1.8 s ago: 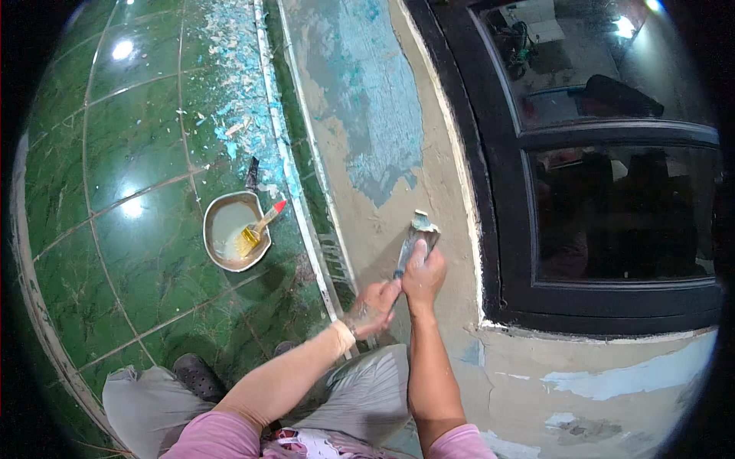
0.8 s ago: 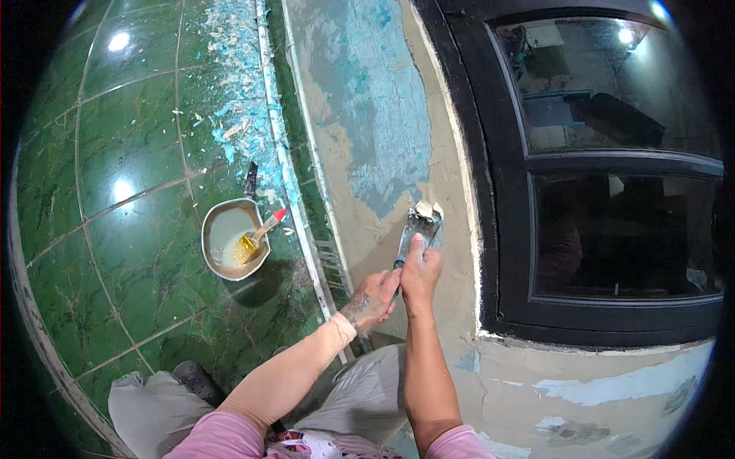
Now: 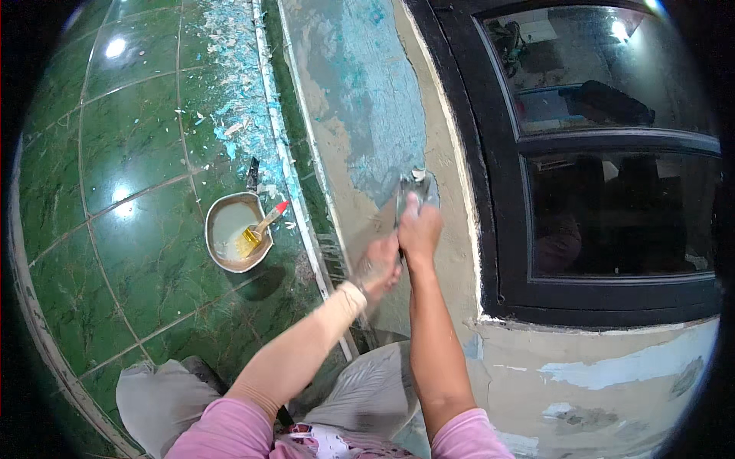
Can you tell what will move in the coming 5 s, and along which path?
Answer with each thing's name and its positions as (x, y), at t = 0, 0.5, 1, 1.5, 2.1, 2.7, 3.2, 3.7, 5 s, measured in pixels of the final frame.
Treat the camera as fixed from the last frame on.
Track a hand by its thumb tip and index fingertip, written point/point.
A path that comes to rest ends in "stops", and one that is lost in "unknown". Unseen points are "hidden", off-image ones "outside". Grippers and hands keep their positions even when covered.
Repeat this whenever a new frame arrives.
metal paint scraper with blue-black handle: (408, 215) (409, 213) (410, 207) (408, 169) (422, 204) (414, 204) (422, 278) (415, 264) (420, 238)
left hand: (399, 238)/(407, 256) (401, 227)/(407, 252) (401, 213)/(407, 234) (393, 190)/(400, 215) (406, 214)/(413, 241) (403, 211)/(415, 235) (409, 289)/(420, 303) (407, 284)/(415, 303) (409, 268)/(421, 287)
right hand: (412, 199)/(413, 217) (414, 192)/(416, 211) (411, 172)/(414, 190) (408, 153)/(412, 169) (425, 185)/(422, 203) (416, 188)/(418, 202) (425, 264)/(421, 279) (422, 253)/(419, 270) (429, 232)/(425, 251)

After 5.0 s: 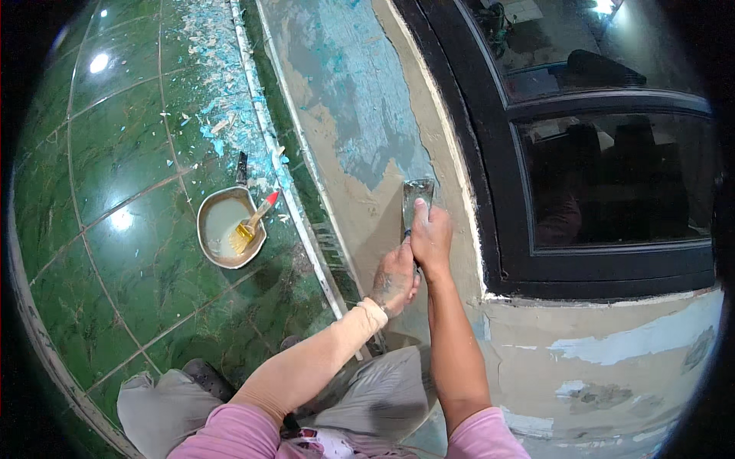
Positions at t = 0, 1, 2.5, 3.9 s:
metal paint scraper with blue-black handle: (413, 218) (393, 227) (388, 252) (384, 258)
left hand: (405, 250)/(419, 268) (386, 248)/(393, 267) (377, 263)/(388, 290) (372, 269)/(377, 298)
right hand: (421, 211)/(419, 231) (395, 214)/(398, 231) (394, 231)/(399, 251) (392, 242)/(391, 258)

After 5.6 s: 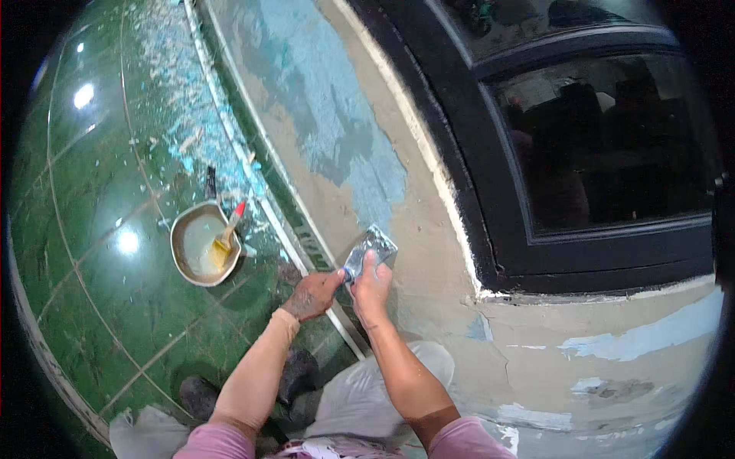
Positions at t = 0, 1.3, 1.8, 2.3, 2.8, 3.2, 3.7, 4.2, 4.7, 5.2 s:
metal paint scraper with blue-black handle: (358, 263) (359, 260) (365, 247) (380, 238) (374, 229) (379, 247) (384, 238) (362, 257) (378, 255) (385, 245)
left hand: (342, 273)/(335, 293) (346, 266)/(339, 271) (347, 264)/(344, 267) (354, 271)/(352, 263) (355, 260)/(354, 263) (364, 254)/(358, 268) (360, 253)/(350, 267) (354, 268)/(348, 271) (357, 276)/(349, 279) (355, 260)/(347, 263)
right hand: (376, 252)/(361, 268) (378, 247)/(367, 254) (378, 240)/(362, 250) (384, 242)/(372, 250) (384, 228)/(376, 234) (397, 227)/(382, 240) (390, 236)/(373, 250) (383, 250)/(370, 263) (398, 254)/(380, 263) (392, 249)/(374, 260)

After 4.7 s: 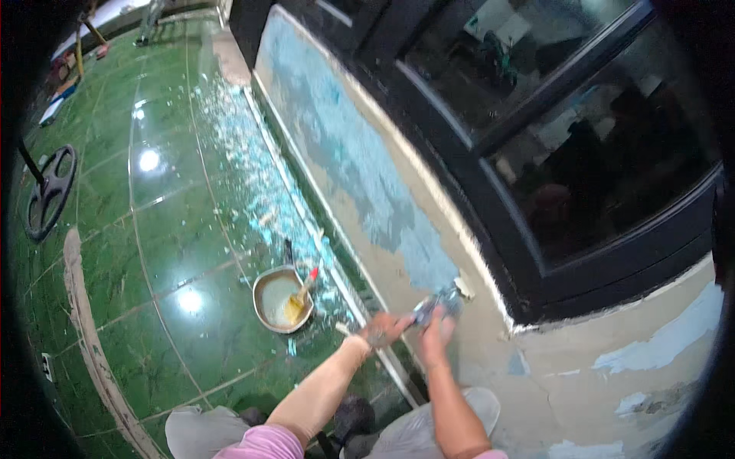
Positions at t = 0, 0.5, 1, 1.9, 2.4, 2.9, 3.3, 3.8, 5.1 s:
metal paint scraper with blue-black handle: (426, 309) (432, 302) (406, 314) (438, 353) (416, 350) (444, 370) (450, 369) (449, 361) (436, 340)
left hand: (409, 326)/(403, 332) (407, 314)/(402, 319) (390, 320)/(381, 335) (398, 345)/(397, 353) (401, 364)/(403, 376) (434, 378)/(439, 399) (442, 380)/(443, 405) (444, 373)/(450, 394) (431, 363)/(431, 374)
right hand: (441, 306)/(428, 315) (437, 303)/(424, 315) (416, 305)/(409, 323) (433, 359)/(435, 355) (431, 342)/(423, 343) (451, 357)/(452, 365) (456, 358)/(456, 366) (456, 348)/(457, 356) (446, 329)/(443, 340)

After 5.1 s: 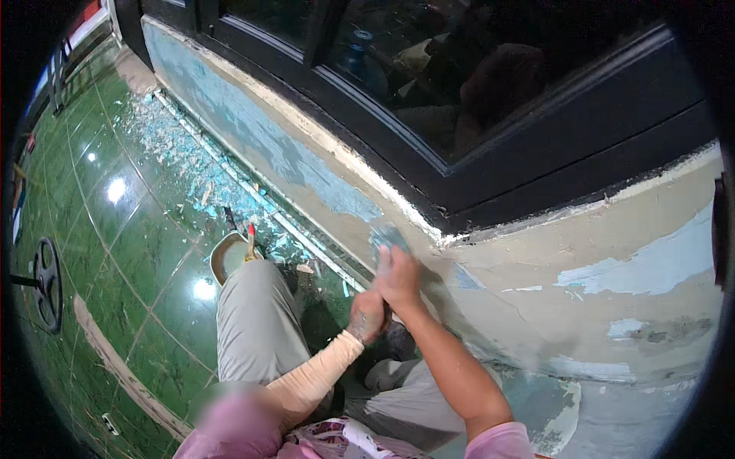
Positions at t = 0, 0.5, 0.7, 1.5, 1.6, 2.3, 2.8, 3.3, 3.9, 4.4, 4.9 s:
metal paint scraper with blue-black handle: (382, 262) (402, 274) (395, 263) (391, 272) (396, 268) (388, 259) (369, 261) (370, 263) (374, 255) stops
left hand: (386, 287)/(391, 298) (402, 311)/(403, 301) (403, 299)/(403, 298) (389, 300)/(389, 290) (393, 296)/(393, 293) (378, 274)/(375, 275) (365, 271)/(355, 267) (365, 273)/(357, 271) (363, 271)/(356, 267) (362, 266)/(356, 258) (361, 266)/(356, 257)
right hand: (386, 250)/(390, 260) (398, 266)/(405, 276) (390, 250)/(397, 261) (393, 259)/(397, 270) (399, 260)/(403, 273) (393, 255)/(397, 273) (379, 255)/(375, 271) (379, 253)/(376, 268) (377, 256)/(376, 268) (379, 241)/(380, 257) (376, 245)/(377, 254)

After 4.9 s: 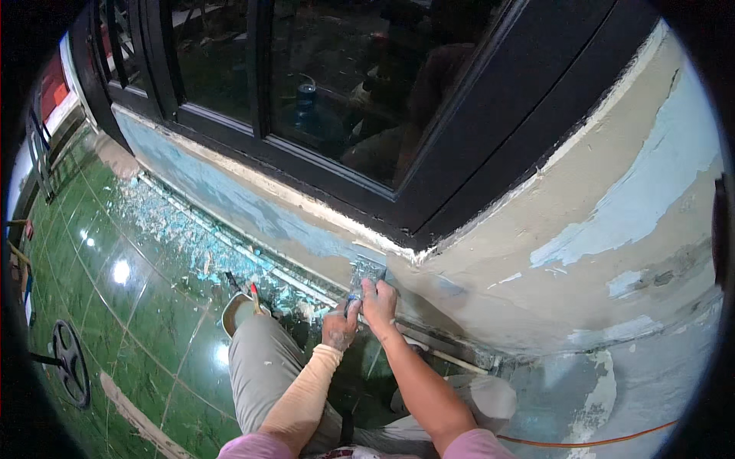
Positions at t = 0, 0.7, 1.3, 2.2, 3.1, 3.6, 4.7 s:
metal paint scraper with blue-black handle: (362, 287) (355, 274) (342, 272) (350, 259) (333, 264) (333, 255) (319, 232)
left hand: (355, 298)/(349, 291) (351, 292)/(348, 294) (342, 287)/(340, 291) (350, 289)/(349, 287) (335, 291)/(333, 282) (334, 286)/(331, 283) (326, 271)/(326, 268)
right hand: (363, 276)/(367, 283) (358, 266)/(363, 277) (347, 261)/(354, 274) (353, 259)/(359, 271) (332, 254)/(340, 267) (332, 253)/(339, 256) (323, 240)/(332, 252)

